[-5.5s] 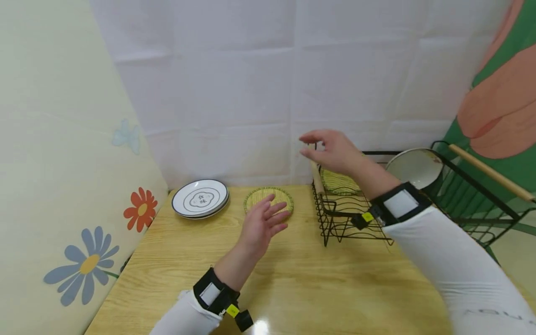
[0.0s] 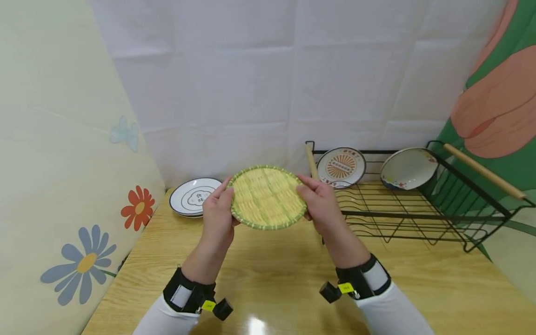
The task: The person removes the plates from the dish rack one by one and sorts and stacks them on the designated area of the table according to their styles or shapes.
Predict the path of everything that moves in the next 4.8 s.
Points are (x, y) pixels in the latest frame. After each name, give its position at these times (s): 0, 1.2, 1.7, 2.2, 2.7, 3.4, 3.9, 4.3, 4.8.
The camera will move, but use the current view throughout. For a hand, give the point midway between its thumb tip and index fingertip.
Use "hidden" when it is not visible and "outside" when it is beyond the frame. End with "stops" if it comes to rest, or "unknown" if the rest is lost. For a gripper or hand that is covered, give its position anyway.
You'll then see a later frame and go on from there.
woven bamboo plate with green rim: (267, 197) (262, 180) (262, 183) (265, 195) (266, 200) stops
left hand: (244, 181) (241, 171) (247, 176) (252, 188) (254, 193) (255, 195) (252, 193) (262, 196) (289, 196)
right hand: (307, 180) (303, 164) (297, 171) (299, 187) (298, 191) (299, 193) (295, 191) (276, 194) (305, 152)

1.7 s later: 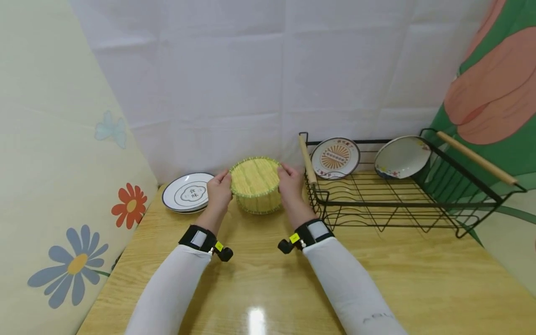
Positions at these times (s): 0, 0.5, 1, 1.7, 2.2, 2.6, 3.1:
woven bamboo plate with green rim: (255, 177) (259, 189) (260, 194) stops
left hand: (240, 171) (246, 182) (249, 188) (249, 189) (246, 188) (256, 190) (283, 190)
right hand: (291, 164) (293, 180) (293, 184) (294, 186) (289, 184) (269, 188) (298, 145)

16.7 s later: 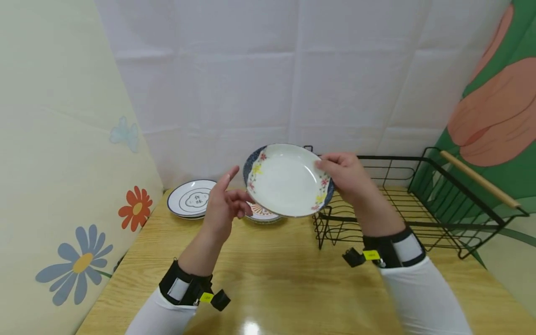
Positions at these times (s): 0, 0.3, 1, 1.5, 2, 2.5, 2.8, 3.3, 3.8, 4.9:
white floral dish with blue-edged rim: hidden (273, 191) (264, 198) (263, 198) (258, 192) (259, 186) (263, 192) (264, 200) stops

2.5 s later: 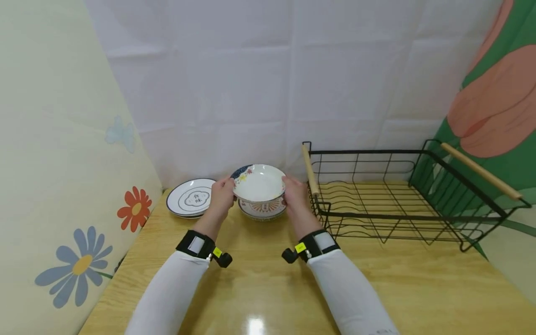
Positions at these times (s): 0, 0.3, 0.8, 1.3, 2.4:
white floral dish with blue-edged rim: (258, 183) (262, 190) (263, 197) stops
left hand: (245, 178) (250, 186) (251, 192) stops
right hand: (294, 176) (296, 183) (297, 190) stops

